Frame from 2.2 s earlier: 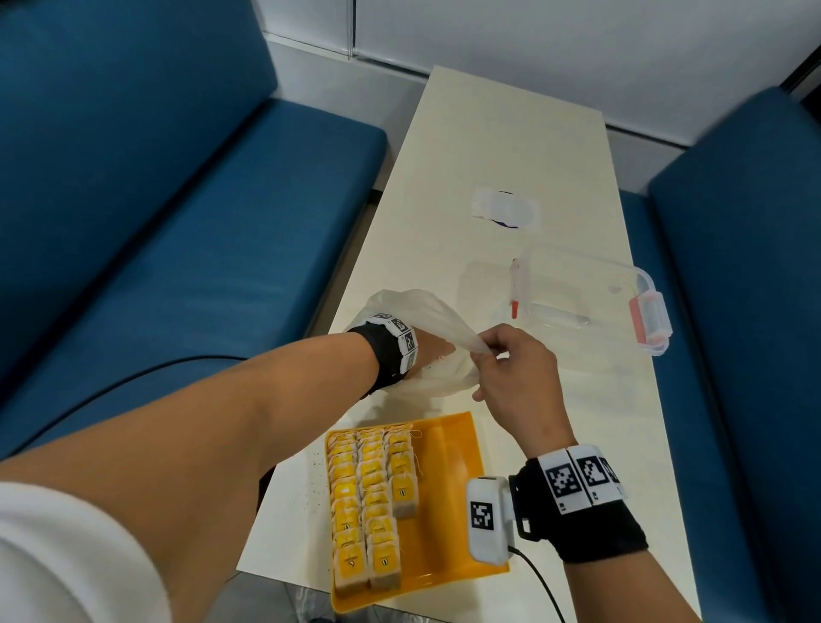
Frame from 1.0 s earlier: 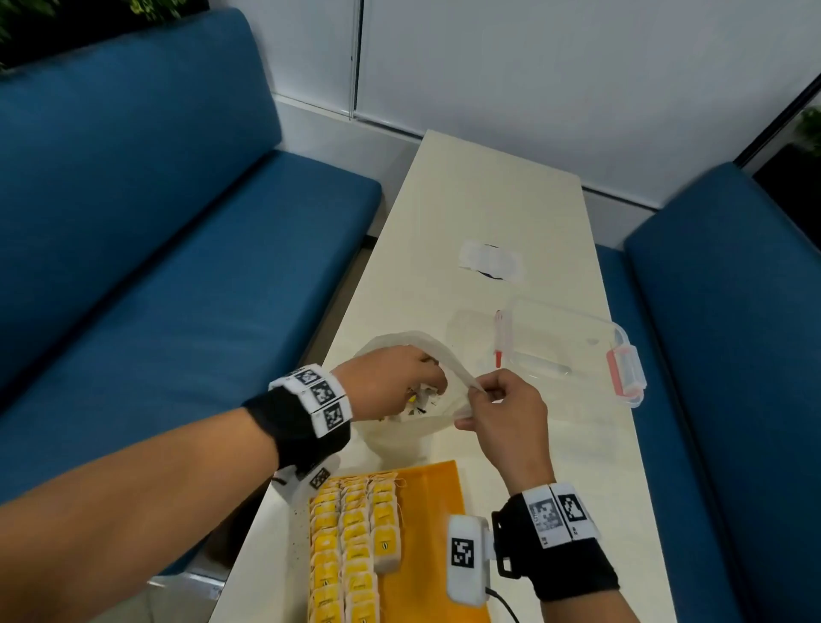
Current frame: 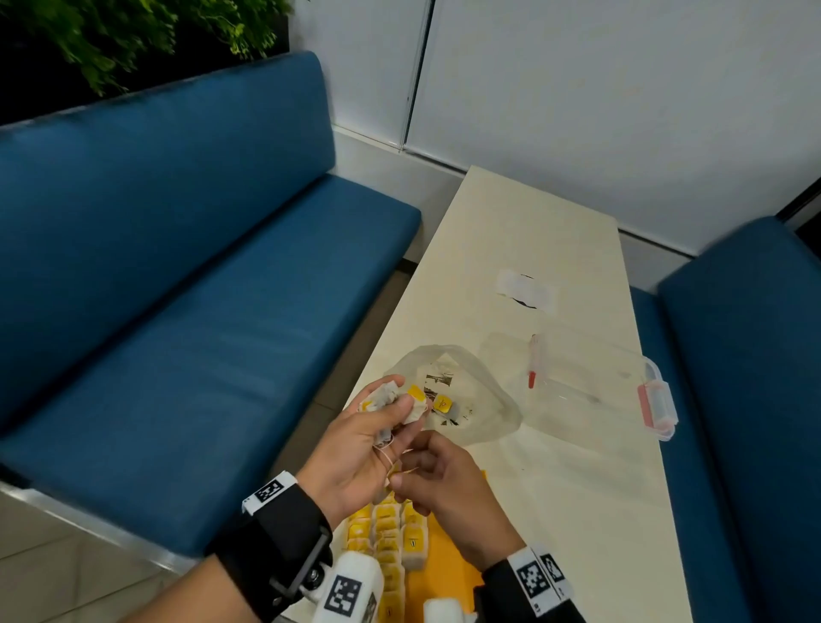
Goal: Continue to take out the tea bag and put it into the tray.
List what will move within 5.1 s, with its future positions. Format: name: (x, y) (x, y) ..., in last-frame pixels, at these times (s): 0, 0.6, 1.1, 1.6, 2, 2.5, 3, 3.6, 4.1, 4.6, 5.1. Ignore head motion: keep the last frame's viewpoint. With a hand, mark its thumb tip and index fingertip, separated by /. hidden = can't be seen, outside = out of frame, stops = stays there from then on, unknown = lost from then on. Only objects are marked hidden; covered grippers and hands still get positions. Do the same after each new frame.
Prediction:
bunch of yellow-tagged tea bags: (390, 402) (338, 446) (349, 487) (354, 491) (355, 490) (364, 494) (368, 497) (347, 470) (347, 478) (357, 473) (361, 471)
yellow-tagged tea bag: hidden (428, 513) (429, 554) (416, 571) (412, 569) (408, 565) (408, 565) (408, 565) (408, 565) hidden hidden
yellow-tagged tea bag: hidden hidden hidden hidden hidden hidden (390, 494) (390, 487) (409, 498) (421, 564) (414, 584)
left hand: (411, 403)/(409, 378) (348, 437)/(347, 420) (363, 484)/(364, 464) (370, 489)/(370, 468) (371, 492)/(372, 472) (381, 494)/(384, 477) (381, 468)/(393, 469) (378, 479)/(373, 462) (371, 470)/(373, 467) (380, 469)/(379, 467) (385, 466)/(382, 465)
right hand: (391, 478)/(396, 449) (432, 508)/(439, 506) (446, 548)/(443, 545) (427, 560)/(425, 556) (421, 558)/(424, 551) (397, 502)/(404, 493) (402, 490)/(404, 484) (403, 513)/(395, 485) (412, 495)/(420, 490) (433, 555)/(435, 554) (421, 575)/(419, 571)

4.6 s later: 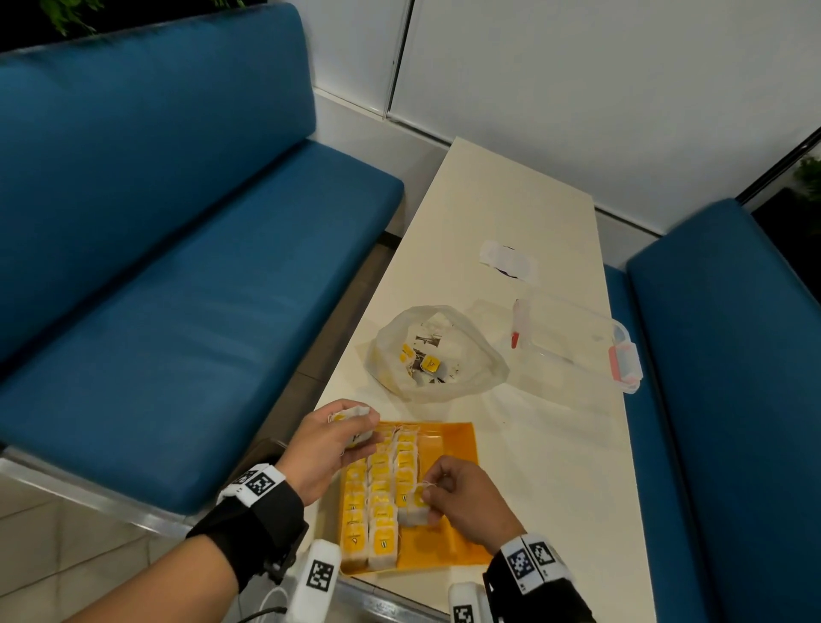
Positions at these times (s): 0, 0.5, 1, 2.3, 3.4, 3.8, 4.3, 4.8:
bunch of yellow-tagged tea bags: (355, 420) (359, 419) (360, 418) (371, 446) (356, 418) (363, 426) stops
yellow-tagged tea bag: (414, 500) (408, 519) (404, 511) (405, 503) (405, 503) (405, 503) hidden hidden
yellow-tagged tea bag: hidden hidden hidden (390, 430) (420, 447) (424, 490) (407, 523) (405, 524)
left hand: (378, 416)/(376, 415) (382, 414)/(378, 413) (384, 414)/(383, 415) (392, 408)/(404, 423) (381, 419)/(382, 419) (380, 426)/(383, 428) stops
right hand: (425, 491)/(428, 490) (413, 511)/(412, 507) (407, 498)/(411, 499) (394, 436)/(392, 422) (421, 449)/(432, 443) (428, 491)/(431, 489) (414, 526)/(414, 515) (414, 520)/(413, 511)

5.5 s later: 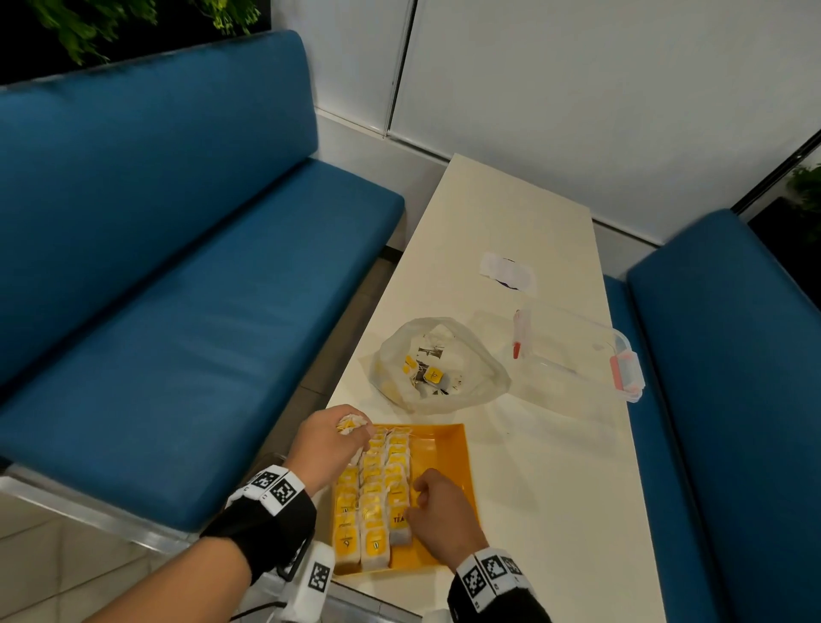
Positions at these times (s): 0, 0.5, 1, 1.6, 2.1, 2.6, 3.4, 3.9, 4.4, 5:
bunch of yellow-tagged tea bags: (351, 425) (345, 425) (357, 444) (362, 436) (367, 446) (356, 437) (355, 441) (357, 448) stops
yellow-tagged tea bag: hidden hidden hidden hidden (385, 430) (387, 426) (399, 417) (412, 515) (399, 534) (398, 535)
left hand: (372, 425)/(372, 432) (371, 426)/(368, 425) (361, 410)/(381, 423) (357, 397)/(384, 410) (381, 421)/(388, 412) (378, 425)/(382, 413) (386, 429)/(385, 422) (382, 441)/(373, 412) stops
right hand: (411, 510)/(410, 489) (412, 475)/(403, 464) (373, 459)/(367, 430) (368, 452)/(366, 449) (390, 439)/(391, 438) (401, 417)/(396, 420) (407, 419)/(410, 421) (421, 512)/(422, 508) (407, 533)/(406, 529) (394, 543)/(412, 510)

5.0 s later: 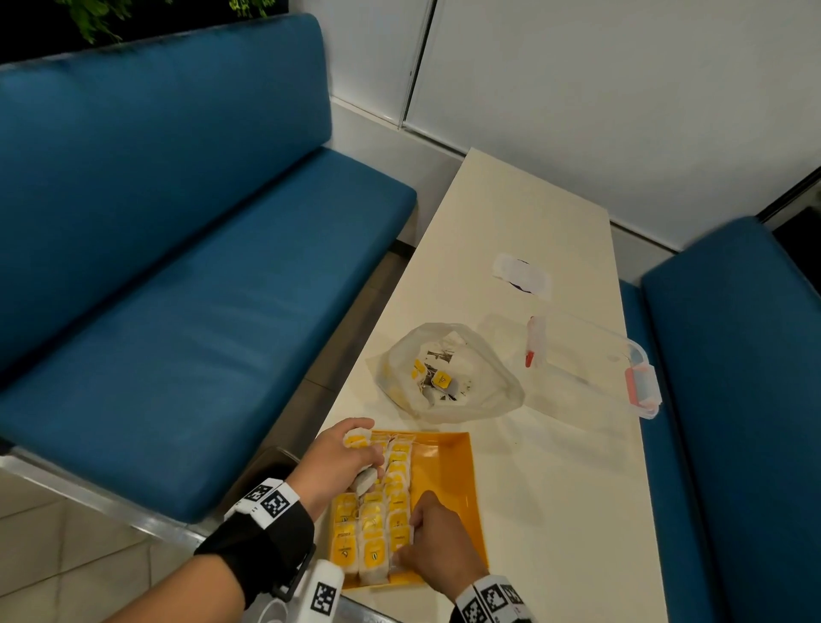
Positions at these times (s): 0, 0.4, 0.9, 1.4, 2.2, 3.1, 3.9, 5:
bunch of yellow-tagged tea bags: (362, 455) (362, 457) (370, 469) (362, 437) (367, 448) (363, 454) (355, 467) hidden
yellow-tagged tea bag: hidden hidden (375, 451) (394, 435) (410, 514) (403, 556) (395, 562) (395, 562)
yellow-tagged tea bag: hidden hidden hidden hidden hidden hidden (356, 451) (424, 462)
left hand: (383, 453)/(379, 422) (368, 408)/(387, 425) (369, 401)/(407, 432) (391, 432)/(391, 440) (386, 450)/(379, 420) (379, 451)/(374, 423) (360, 397)/(379, 409) (355, 429)/(350, 408)
right hand: (395, 555)/(415, 522) (400, 490)/(410, 476) (382, 448)/(381, 442) (396, 438)/(405, 421) (415, 498)/(423, 497) (393, 576)/(409, 533) (409, 466)/(402, 457) (443, 451)/(429, 453)

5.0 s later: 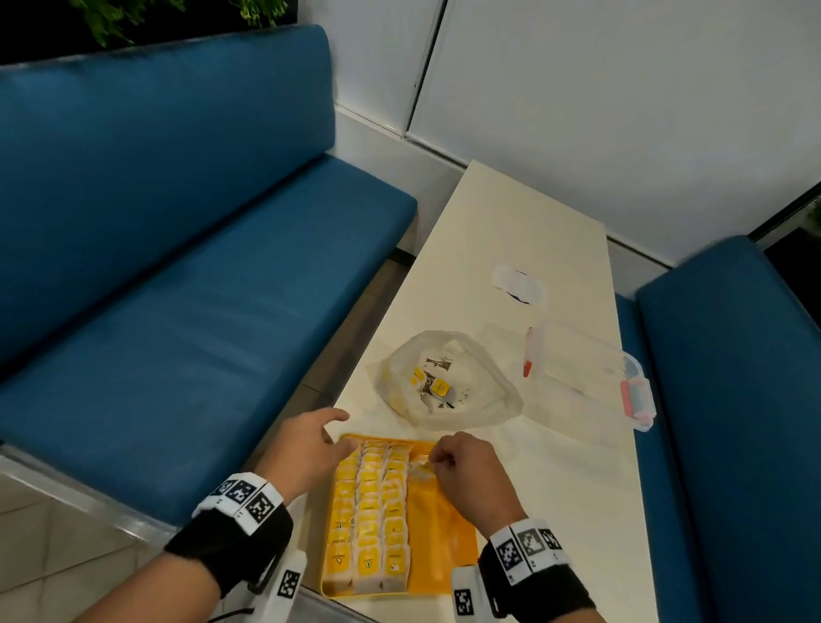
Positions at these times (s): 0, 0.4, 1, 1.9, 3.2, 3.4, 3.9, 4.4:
yellow-tagged tea bag: hidden hidden hidden (365, 461) (402, 456) (403, 452) (427, 486) (420, 496)
left hand: (354, 434)/(349, 413) (345, 444)/(345, 423) (345, 450)/(344, 427) (364, 390)/(389, 392) (396, 470)/(405, 458) (399, 460)/(400, 462) (348, 443)/(349, 426) (347, 444)/(349, 427)
right hand: (441, 459)/(428, 460) (433, 452)/(430, 455) (419, 447)/(428, 445) (363, 453)/(360, 441) (402, 459)/(412, 450) (400, 459)/(404, 452) (445, 489)/(432, 482) (434, 492)/(425, 481)

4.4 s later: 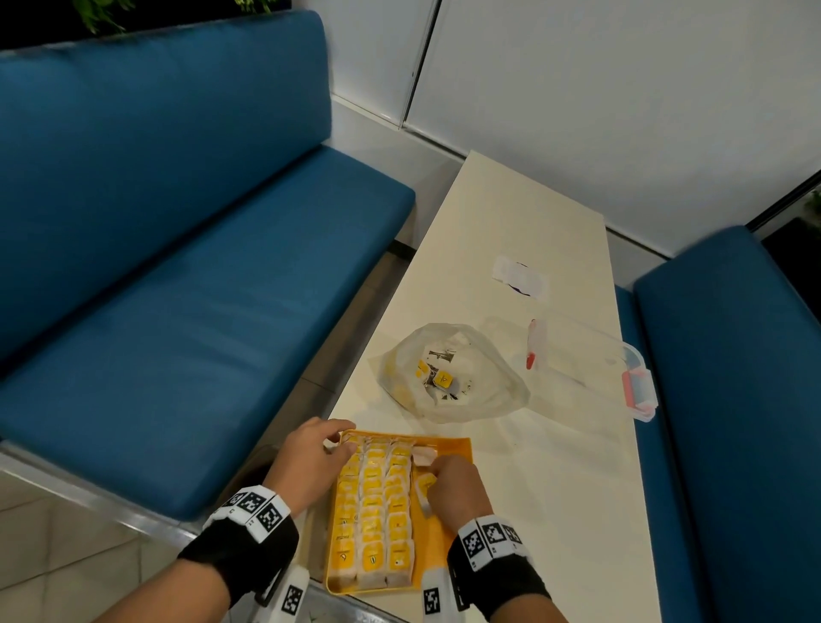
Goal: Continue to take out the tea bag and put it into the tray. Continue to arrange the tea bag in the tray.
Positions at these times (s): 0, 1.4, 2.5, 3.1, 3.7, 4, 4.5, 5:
translucent plastic bag: (453, 372) (453, 372) (428, 367) (436, 378) (437, 375) (438, 375) (441, 373) (444, 366)
yellow-tagged tea bag: (426, 488) (424, 470) (433, 457) stops
left hand: (353, 438)/(354, 421) (357, 443)/(359, 425) (417, 386)/(420, 380) (442, 383)/(437, 386) (457, 375)/(442, 382) (452, 368)/(441, 374) (444, 381)/(444, 388) (460, 369)/(467, 370)
right hand: (440, 484)/(431, 474) (431, 465)/(436, 460) (482, 383)/(477, 375) (492, 380)/(486, 374) (495, 383)/(490, 372) (499, 384)/(494, 372) (504, 386)/(497, 375) (509, 386)/(503, 378)

